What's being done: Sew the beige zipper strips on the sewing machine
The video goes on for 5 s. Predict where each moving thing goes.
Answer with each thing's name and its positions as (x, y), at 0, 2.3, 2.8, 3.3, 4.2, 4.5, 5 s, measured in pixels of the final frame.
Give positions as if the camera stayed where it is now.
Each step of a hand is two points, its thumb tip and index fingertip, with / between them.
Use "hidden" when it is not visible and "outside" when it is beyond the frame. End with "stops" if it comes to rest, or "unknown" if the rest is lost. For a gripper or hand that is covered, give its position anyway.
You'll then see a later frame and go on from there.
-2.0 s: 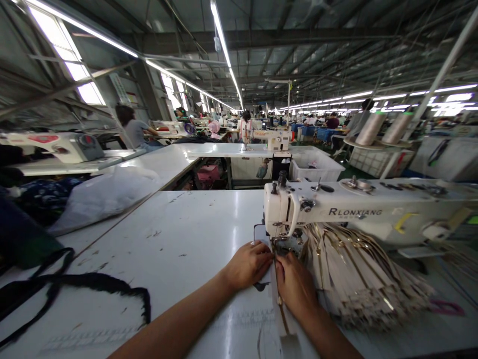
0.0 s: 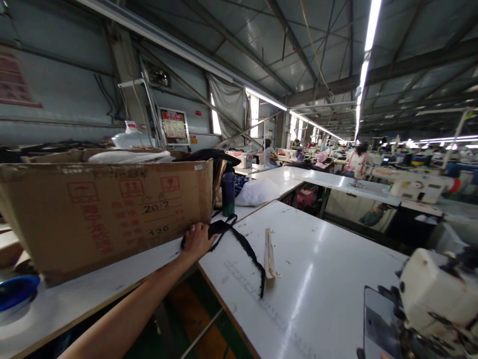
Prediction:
beige zipper strip: hidden hidden hidden hidden outside outside (368, 311)
left hand: (215, 234)/(210, 228) (218, 235)/(220, 232) (246, 230)/(250, 228) (404, 330)/(389, 340) outside outside (382, 294)/(365, 316)

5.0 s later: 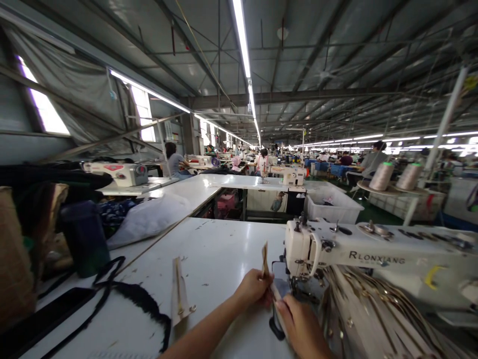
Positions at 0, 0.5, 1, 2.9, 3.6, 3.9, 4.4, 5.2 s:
beige zipper strip: (273, 289) (278, 291) (279, 293) (264, 299) (273, 302) (286, 304) stops
left hand: (278, 269)/(272, 294) (282, 285)/(279, 297) (281, 277)/(280, 286) (260, 257)/(261, 265) (263, 258)/(265, 263) (280, 291)/(283, 286) (288, 300)/(293, 298) (288, 302)/(292, 300)
right hand: (279, 300)/(278, 315) (283, 299)/(280, 314) (285, 300)/(280, 304) (273, 325)/(269, 335) (282, 307)/(280, 318) (291, 306)/(287, 314) (299, 318)/(293, 314) (304, 329)/(294, 324)

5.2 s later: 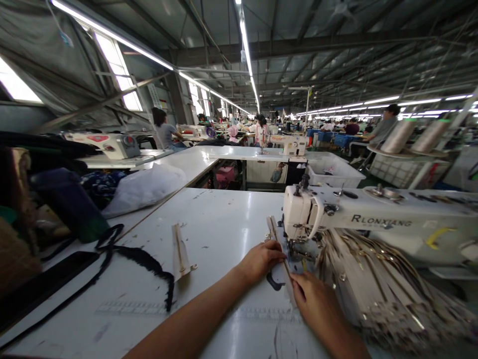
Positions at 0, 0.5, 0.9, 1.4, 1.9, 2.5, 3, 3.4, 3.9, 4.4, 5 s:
beige zipper strip: (284, 263) (289, 262) (289, 261) (290, 265) (291, 263) (294, 270) (294, 271) (294, 273) (294, 272) (291, 263) (290, 256)
left hand: (284, 260)/(288, 258) (288, 249)/(288, 250) (288, 247)/(288, 248) (287, 249)/(288, 249) (287, 258)/(288, 245) (289, 266)/(297, 270) (291, 272)/(299, 274) (293, 274)/(299, 274) (292, 273)/(296, 275) (289, 264)/(290, 264) (289, 255)/(288, 251)
right hand: (298, 281)/(288, 277) (300, 272)/(290, 266) (297, 268)/(290, 263) (298, 271)/(291, 266) (299, 272)/(290, 266) (300, 280)/(298, 283) (303, 276)/(298, 280) (304, 279)/(299, 287) (304, 280)/(303, 293) (301, 277)/(293, 270) (300, 277)/(292, 261)

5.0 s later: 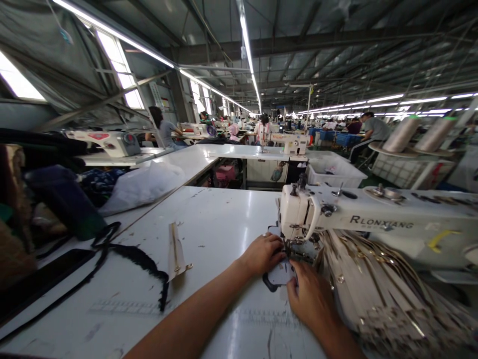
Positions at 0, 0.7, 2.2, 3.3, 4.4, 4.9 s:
beige zipper strip: (288, 257) (285, 255) (268, 278) (294, 299) (294, 311) (293, 310)
left hand: (286, 256)/(286, 252) (283, 257)/(284, 251) (270, 276)/(264, 276) (284, 268)/(292, 270) (287, 268)/(290, 268) (289, 263)/(292, 265)
right hand: (297, 279)/(290, 263) (296, 279)/(288, 267) (296, 276)/(283, 272) (294, 271)/(287, 268) (295, 272)/(289, 274) (296, 270)/(290, 267)

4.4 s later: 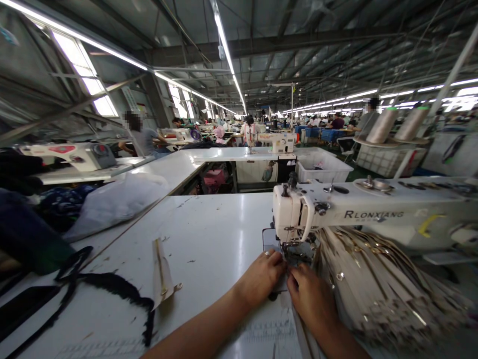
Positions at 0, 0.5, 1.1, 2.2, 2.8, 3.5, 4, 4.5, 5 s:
beige zipper strip: (297, 317) (296, 316) (298, 318) (297, 314) (298, 318) (299, 324) (297, 320) (292, 308) (289, 301)
right hand: (294, 275)/(288, 277) (295, 273)/(289, 269) (294, 271)/(288, 264) (304, 296)/(294, 282) (303, 298)/(291, 292) (296, 278)/(289, 281) (294, 270)/(287, 265) stops

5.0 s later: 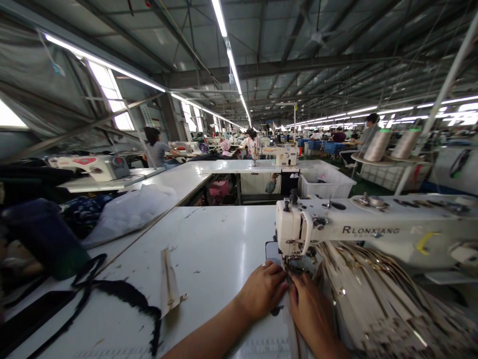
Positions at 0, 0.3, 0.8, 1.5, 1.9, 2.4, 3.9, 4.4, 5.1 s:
beige zipper strip: (170, 282) (170, 282) (164, 284) (135, 317) (133, 311) (127, 311) stops
beige zipper strip: (291, 314) (281, 308) (194, 279) (147, 307) (149, 296) (136, 315) stops
left hand: (287, 285)/(290, 283) (288, 300)/(294, 283) (208, 273)/(208, 257) (150, 309)/(158, 279) (148, 301)/(161, 278) (283, 273)/(280, 285) (264, 257)/(263, 264) (276, 275)/(276, 277) (280, 276)/(283, 269)
right hand: (296, 285)/(289, 277) (293, 293)/(286, 298) (291, 294)/(285, 296) (291, 296)/(286, 296) (291, 293)/(284, 295) (290, 293)/(287, 298) (273, 294)/(280, 302) (278, 286)/(279, 296) (280, 286)/(278, 300)

